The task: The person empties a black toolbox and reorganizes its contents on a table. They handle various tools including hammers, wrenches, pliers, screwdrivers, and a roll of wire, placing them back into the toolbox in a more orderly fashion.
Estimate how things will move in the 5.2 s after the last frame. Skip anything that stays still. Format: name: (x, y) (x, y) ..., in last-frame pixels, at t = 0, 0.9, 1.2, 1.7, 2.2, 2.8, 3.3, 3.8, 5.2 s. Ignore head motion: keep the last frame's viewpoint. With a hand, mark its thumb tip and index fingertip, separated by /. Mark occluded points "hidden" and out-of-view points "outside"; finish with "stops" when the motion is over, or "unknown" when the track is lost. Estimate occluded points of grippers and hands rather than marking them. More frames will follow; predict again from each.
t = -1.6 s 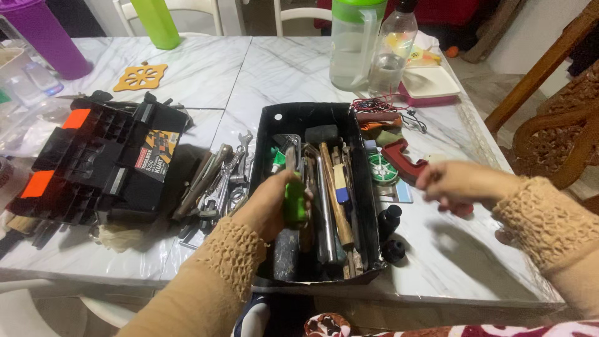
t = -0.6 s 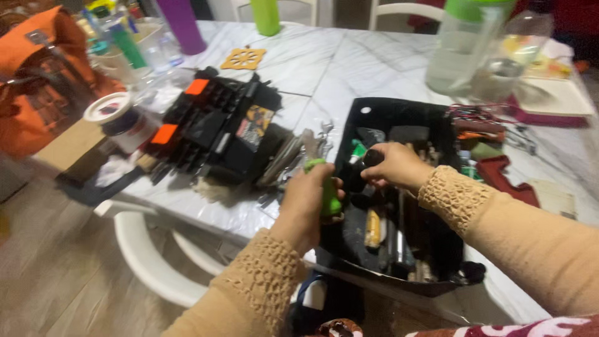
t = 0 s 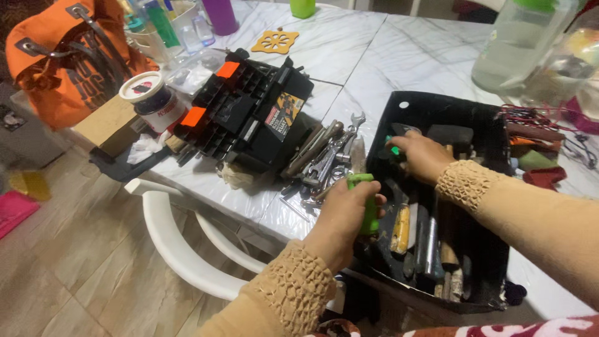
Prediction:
green-handled chisel: (364, 195) (378, 185) (383, 183) (399, 188) (374, 196) (368, 198) (372, 194) (375, 189) (375, 188)
short black plastic fitting: (513, 293) (513, 293) (513, 293) (534, 270) (451, 155) (394, 162) (400, 150) (393, 159) (402, 162)
green glue tube: (396, 149) (407, 133) stops
left hand: (376, 185)/(374, 185) (389, 173)/(388, 175) (394, 172)/(396, 174) (411, 176)/(411, 181) (384, 184)/(386, 186) (378, 187)/(378, 188) (382, 183)/(382, 186) (384, 178)/(386, 180) (384, 176)/(388, 176)
right hand: (407, 165)/(391, 147) (409, 132)/(413, 122) (475, 126)/(474, 122) (517, 283)/(521, 273) (459, 142)/(449, 140) (389, 165)/(391, 156) (397, 151)/(397, 142) (391, 175)/(388, 153) (401, 170)/(404, 153)

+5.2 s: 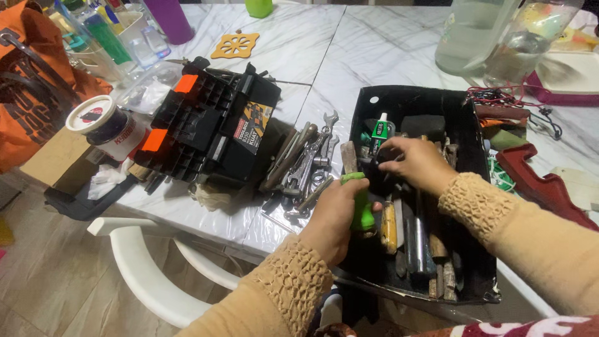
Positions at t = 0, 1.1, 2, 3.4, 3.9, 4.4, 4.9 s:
green-handled chisel: (358, 194) (504, 210) (406, 200) (341, 214) (342, 211) (364, 209) (370, 202)
short black plastic fitting: (382, 161) (369, 178) (369, 178) (369, 178) (369, 178) hidden hidden
metal socket pieces: hidden outside outside (380, 192) (384, 193) (386, 203) (387, 197)
left hand: (365, 181)/(370, 180) (528, 208)/(524, 207) (421, 194)/(419, 192) (346, 205)/(347, 201) (350, 204)/(350, 200) (371, 197)/(378, 197) (375, 191)/(382, 194)
right hand: (382, 168)/(383, 150) outside outside (375, 205)/(382, 187) (382, 199)/(388, 176) (387, 205)/(388, 201) (388, 208)/(375, 189)

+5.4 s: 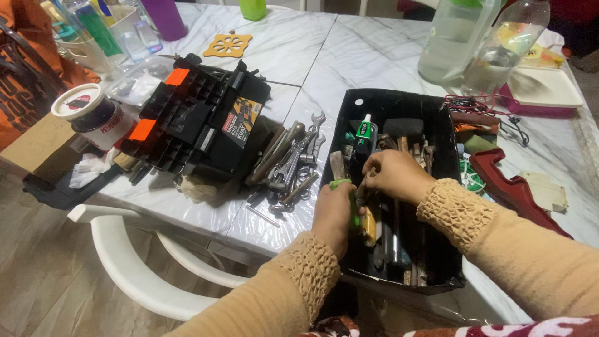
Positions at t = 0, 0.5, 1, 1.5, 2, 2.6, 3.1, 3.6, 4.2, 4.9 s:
green-handled chisel: (345, 190) (343, 189) (347, 192) (399, 172) (401, 174) (408, 176) (415, 178) stops
red plastic wrench: (512, 191) (512, 191) (512, 191) (512, 191) (523, 195) (535, 148) (460, 168) (508, 168) (573, 163) (541, 227)
white circuit breaker: (545, 191) (545, 191) (545, 191) (545, 191) (545, 191) hidden hidden (533, 191) stops
left hand: (350, 186)/(349, 186) (350, 185)/(349, 185) (354, 193)/(356, 196) (404, 181)/(389, 175) (405, 181)/(387, 177) (431, 169)/(431, 161) (452, 179)/(438, 174) (475, 200)/(448, 188) (494, 196)/(486, 173) (522, 203)/(524, 188)
right hand: (368, 181)/(369, 172) (361, 186)/(359, 171) (447, 151)/(439, 142) (570, 190)/(559, 182) (538, 218)/(544, 202) (520, 165)/(506, 174) (494, 182)/(482, 177) (533, 188)/(534, 175) (494, 183)/(499, 189) (535, 217)/(536, 172)

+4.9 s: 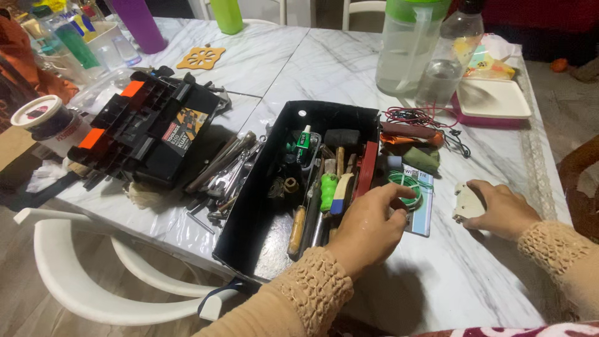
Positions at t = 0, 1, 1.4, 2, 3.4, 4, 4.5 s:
white circuit breaker: (469, 203) (313, 189) (309, 186) (303, 267) (307, 284) (316, 285) (316, 285)
gray PVC elbow: (394, 161) (394, 161) (394, 161) (394, 161) hidden (404, 160) (405, 149)
left hand: (403, 213)/(411, 198) (309, 199)/(314, 182) (275, 192)/(272, 172) (279, 238)/(287, 225) (308, 267)/(284, 265) (297, 201)/(296, 204) (327, 199)/(329, 175)
right hand: (466, 229)/(472, 184) (317, 186)/(315, 176) (320, 183)/(320, 178) (309, 282)/(310, 260) (395, 161)/(391, 163) (401, 167)/(406, 153) (427, 144)/(429, 150)

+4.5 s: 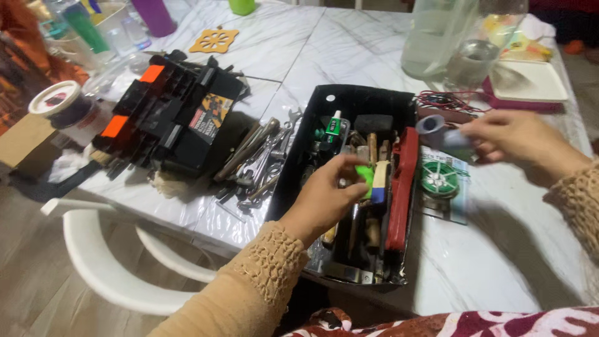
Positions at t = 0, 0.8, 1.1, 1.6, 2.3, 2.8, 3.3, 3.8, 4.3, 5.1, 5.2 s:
gray PVC elbow: (440, 135) (364, 255) (363, 257) (354, 251) stops
bundle of green, orange and maroon sandpaper: (451, 118) (451, 118) (451, 118) (444, 126) (447, 121) (511, 127) (425, 166) (346, 153) (318, 178) (305, 190) (303, 183)
left hand: (370, 188)/(370, 162) (358, 245)/(355, 224) (357, 243)/(357, 230) (365, 209)/(363, 189) (394, 185)/(404, 175) (460, 157)/(444, 133) (407, 141)/(348, 114) (314, 132)/(321, 144) (295, 173)/(299, 138) (276, 161)/(301, 158) (272, 161)/(294, 159)
right hand: (467, 129)/(466, 136) (453, 176)/(452, 185) (460, 180)/(459, 183) (444, 139)/(460, 112) (456, 139)/(454, 115) (542, 120)/(526, 119) (448, 142)/(423, 138) (367, 168)/(372, 123) (371, 145)/(377, 120) (368, 150)/(364, 144) (369, 143)/(366, 138)

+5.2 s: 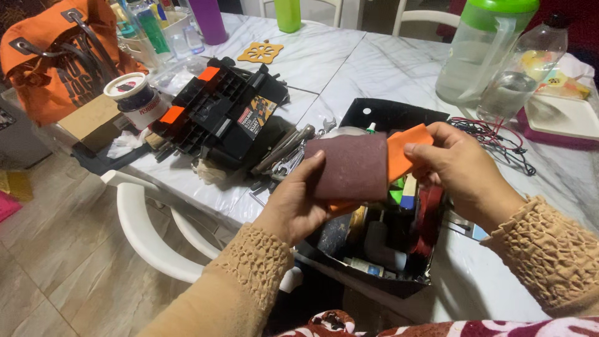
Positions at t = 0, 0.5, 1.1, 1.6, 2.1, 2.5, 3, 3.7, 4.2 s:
bundle of green, orange and maroon sandpaper: (354, 168) (352, 171) (363, 173) (358, 162) (339, 204) (325, 208) (327, 199) (327, 212) (332, 215)
green garden twist tie pack: (463, 223) (463, 223) (463, 223) (463, 223) (463, 223) (463, 223) (463, 223) (468, 197) (478, 194)
left hand: (319, 152)/(335, 156) (315, 161)/(336, 158) (332, 167)/(320, 145) (309, 151)/(291, 128) (302, 209)/(319, 191) (332, 224)/(311, 175) (325, 223)/(313, 189) (319, 218)/(312, 189) (315, 214)/(312, 186)
right hand: (409, 147)/(406, 143) (421, 155)/(415, 150) (407, 143)/(393, 150) (379, 161)/(372, 138) (360, 195)/(346, 189) (330, 210)/(312, 202) (347, 214)/(345, 200) (480, 162)/(484, 151) (499, 166)/(495, 161)

